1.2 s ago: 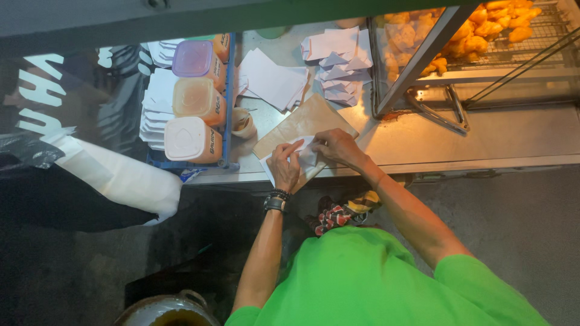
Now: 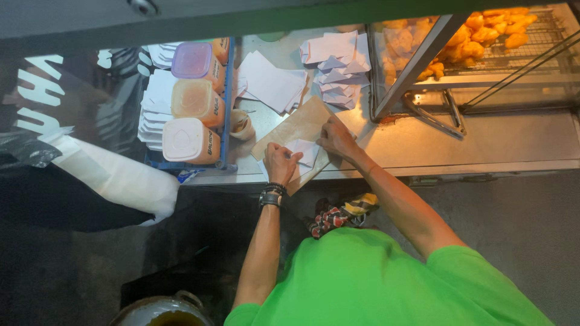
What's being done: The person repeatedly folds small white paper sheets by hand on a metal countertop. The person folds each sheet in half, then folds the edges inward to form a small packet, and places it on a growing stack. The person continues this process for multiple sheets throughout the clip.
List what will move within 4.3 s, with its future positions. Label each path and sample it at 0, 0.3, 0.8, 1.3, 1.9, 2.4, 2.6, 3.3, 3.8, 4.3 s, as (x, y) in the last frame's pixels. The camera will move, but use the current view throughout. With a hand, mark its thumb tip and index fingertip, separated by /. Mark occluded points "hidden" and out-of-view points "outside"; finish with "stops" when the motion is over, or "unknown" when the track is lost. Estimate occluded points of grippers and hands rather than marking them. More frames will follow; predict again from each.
white paper sheet: (299, 155) (296, 157) (297, 160) (294, 162) (297, 136) (296, 137) (297, 137) (295, 130) (297, 134) (298, 137)
left hand: (301, 155)/(290, 157) (300, 154)/(291, 155) (297, 156)/(290, 153) (304, 159)/(294, 150) (293, 152)/(293, 151) (298, 164)/(299, 155) (302, 173)/(299, 155) (303, 159)/(302, 154) (300, 158)/(292, 156) (298, 161)/(294, 154)
right hand: (317, 142)/(324, 139) (305, 157)/(297, 140) (305, 161)/(298, 140) (307, 159)/(291, 143) (309, 147)/(307, 142) (316, 160)/(309, 153) (318, 160)/(310, 152) (310, 156)/(314, 154) (310, 156)/(322, 153) (316, 157)/(324, 151)

